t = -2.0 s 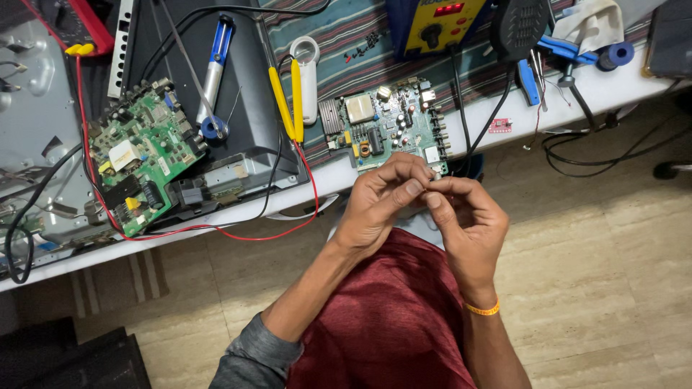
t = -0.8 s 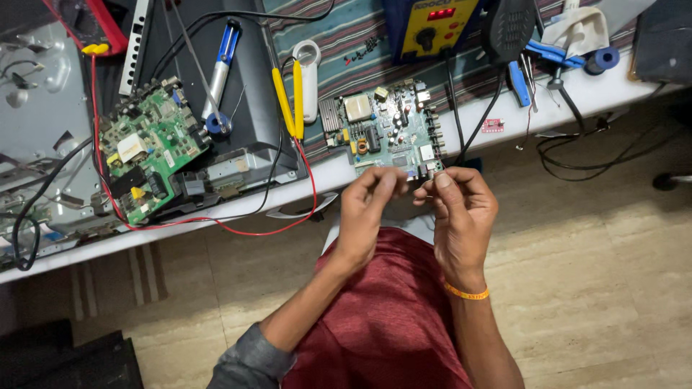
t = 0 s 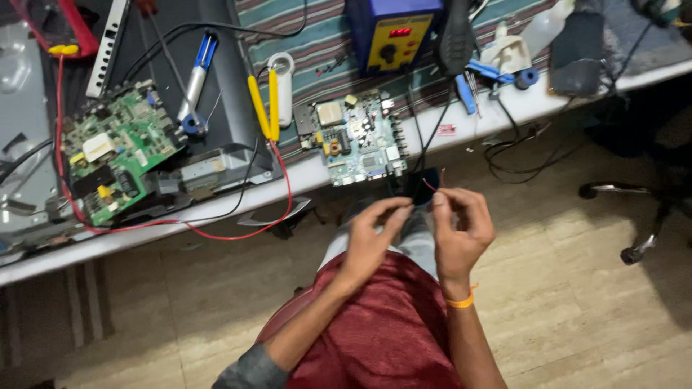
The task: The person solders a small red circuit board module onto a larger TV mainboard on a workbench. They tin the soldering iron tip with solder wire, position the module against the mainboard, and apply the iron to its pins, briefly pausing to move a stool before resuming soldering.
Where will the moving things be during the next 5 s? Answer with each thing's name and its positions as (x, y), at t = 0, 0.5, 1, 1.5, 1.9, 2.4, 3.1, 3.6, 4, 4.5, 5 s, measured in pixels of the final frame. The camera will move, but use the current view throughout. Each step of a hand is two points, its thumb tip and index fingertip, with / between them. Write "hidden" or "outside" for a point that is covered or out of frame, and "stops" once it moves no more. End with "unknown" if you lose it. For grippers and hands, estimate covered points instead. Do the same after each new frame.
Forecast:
thin red wire piece: (432, 187) (428, 186) (398, 206) (393, 217) (406, 216) (405, 222) (384, 243) (388, 242) (394, 242) (386, 247) (389, 249)
blue solder wire spool: (527, 78) (527, 78) (527, 78) (548, 123) (446, 165) (466, 163) (431, 142) stops
small red circuit module: (447, 130) (447, 130) (447, 130) (447, 130) (447, 130) (447, 130) (447, 130) (447, 130) (435, 148) (418, 178) (386, 163)
left hand: (404, 217)/(406, 206) (420, 195)/(425, 192) (393, 197)/(395, 198) (383, 210)/(387, 205) (395, 217)/(399, 213) (397, 224)/(400, 221) (380, 241)/(381, 237) (382, 239)/(384, 234) (388, 243)/(390, 239) (379, 244)/(382, 240) (382, 247)/(385, 242)
right hand: (440, 198)/(444, 194) (420, 211)/(431, 194) (527, 124)/(538, 114) (541, 105)/(560, 91) (450, 163)/(452, 144) (474, 172)/(466, 152) (442, 143)/(425, 139) (478, 143)/(477, 131) (453, 150)/(463, 142) (418, 174)/(422, 166) (382, 165)/(393, 153)

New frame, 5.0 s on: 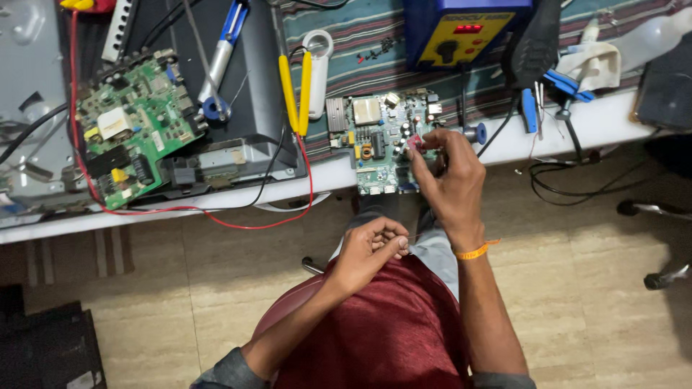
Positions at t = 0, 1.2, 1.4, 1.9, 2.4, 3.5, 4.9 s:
thin red wire piece: (409, 243) (405, 237) (409, 242) (403, 239) (397, 119) (390, 111) (432, 48)
blue solder wire spool: (475, 134) (479, 137) (478, 144) (461, 131) outside stops
small red circuit module: (415, 144) (369, 114) stops
grey soldering iron: hidden hidden hidden hidden hidden outside (485, 150)
left hand: (402, 240)/(405, 235) (397, 238)/(400, 233) (403, 243)/(406, 237) (396, 242)/(400, 234) (388, 124)/(388, 105) (387, 115)/(387, 111) (427, 50)/(423, 39)
right hand: (413, 152)/(428, 140) (476, 151)/(476, 121) (479, 159)/(474, 134) (467, 148)/(456, 121) outside unknown

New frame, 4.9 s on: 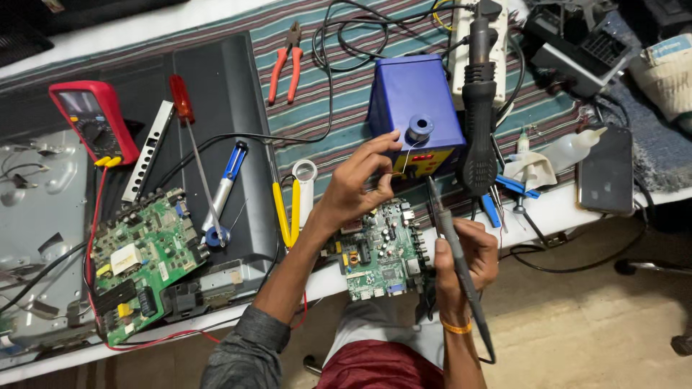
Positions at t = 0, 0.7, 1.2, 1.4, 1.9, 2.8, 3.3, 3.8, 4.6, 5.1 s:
grey soldering iron: (456, 254) (432, 247) (435, 248) (435, 249) (435, 248) (446, 250) (463, 254) (446, 252) (436, 249) (436, 248)
right hand: (441, 240)/(459, 226) (415, 229)/(427, 218) (417, 230)/(430, 219) (416, 230)/(428, 219) (415, 229)/(428, 217) (429, 233)/(445, 219) (446, 236)/(465, 222) (429, 234)/(444, 222) (415, 228)/(430, 215) (415, 226)/(429, 214)

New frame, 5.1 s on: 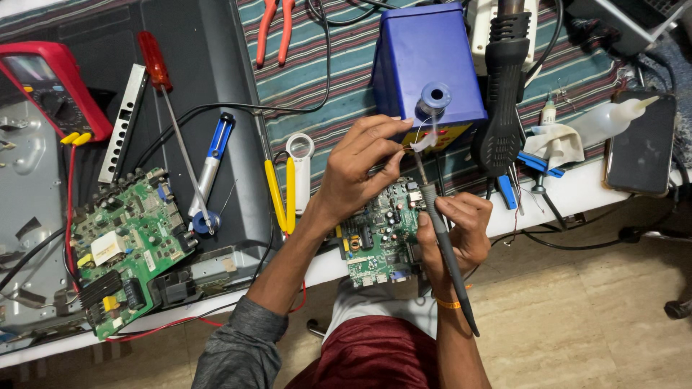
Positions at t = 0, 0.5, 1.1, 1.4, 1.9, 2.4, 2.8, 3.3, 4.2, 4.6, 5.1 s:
thin red wire piece: (405, 151) (406, 151) (387, 133) (386, 129) (411, 170) (445, 209) (473, 283) (492, 333) (511, 377) (518, 361) (520, 366)
grey soldering iron: (444, 240) (447, 240) (467, 245) (466, 245) (453, 231) (492, 264) (535, 324) (555, 375) outside outside outside
left hand: (401, 159)/(399, 152) (401, 158)/(398, 151) (374, 134)/(380, 128) (374, 136)/(374, 125) (395, 163)/(395, 159) (432, 193)/(429, 187) (444, 269)/(445, 244) (435, 302)/(479, 308) outside/(495, 374) (506, 370)/(495, 354) outside
right hand: (422, 214)/(439, 201) (425, 216)/(444, 203) (448, 221)/(468, 208) (447, 221)/(467, 209) (415, 200)/(445, 192) (448, 228)/(484, 224) (487, 286)/(529, 286) (503, 337)/(541, 336) (509, 373)/(547, 388) (527, 359)/(563, 374) (528, 367)/outside

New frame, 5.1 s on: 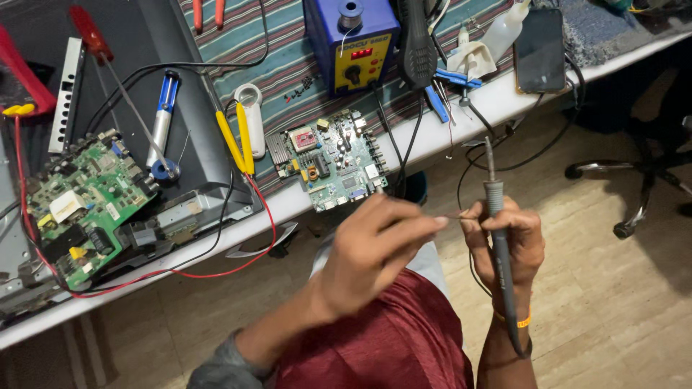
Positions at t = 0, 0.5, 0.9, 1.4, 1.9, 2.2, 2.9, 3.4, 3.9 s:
thin red wire piece: (456, 218) (451, 218) (448, 218) (447, 216) (450, 213) (446, 213) (436, 214) (440, 222) (438, 219)
grey soldering iron: (501, 239) (505, 232) (497, 230) (496, 231) (494, 233) (486, 236) (470, 239) stops
left hand: (427, 240)/(443, 218) (446, 225)/(456, 234) (434, 227)/(439, 219) (436, 228)/(437, 216) (438, 220)/(437, 212) (437, 219)/(437, 212) (429, 218)/(425, 213) (431, 226)/(430, 218) (433, 224)/(429, 218)
right hand: (463, 220)/(494, 220) (468, 218)/(501, 213) (463, 216)/(492, 211) (460, 219)/(489, 210) (461, 216)/(485, 212) (453, 219)/(479, 216) (438, 218)/(459, 216) (440, 221)/(463, 219) (437, 224)/(464, 223)

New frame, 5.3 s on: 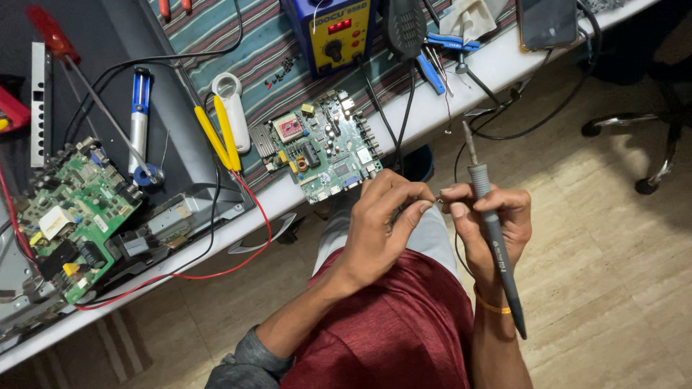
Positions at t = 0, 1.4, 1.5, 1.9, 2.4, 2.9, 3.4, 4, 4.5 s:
thin red wire piece: (438, 201) (430, 190) (422, 182) (382, 114) (329, 43) (318, 30) stops
grey soldering iron: (492, 225) (476, 209) (464, 199) (415, 130) (420, 102) (405, 114) (381, 111) (380, 111) (389, 109)
left hand: (427, 208)/(426, 196) (421, 203)/(421, 190) (412, 192)/(409, 181) (374, 117)/(370, 110) (323, 46)/(322, 43) (313, 34)/(309, 28) (315, 34)/(314, 27) (316, 33)/(316, 27) (313, 31)/(311, 25)
right hand: (456, 206)/(485, 202) (439, 196)/(469, 185) (429, 185)/(457, 178) (391, 117)/(412, 107) (408, 99)/(410, 75) (386, 98)/(396, 81) (356, 95)/(368, 77) (353, 94)/(364, 77) (368, 93)/(380, 78)

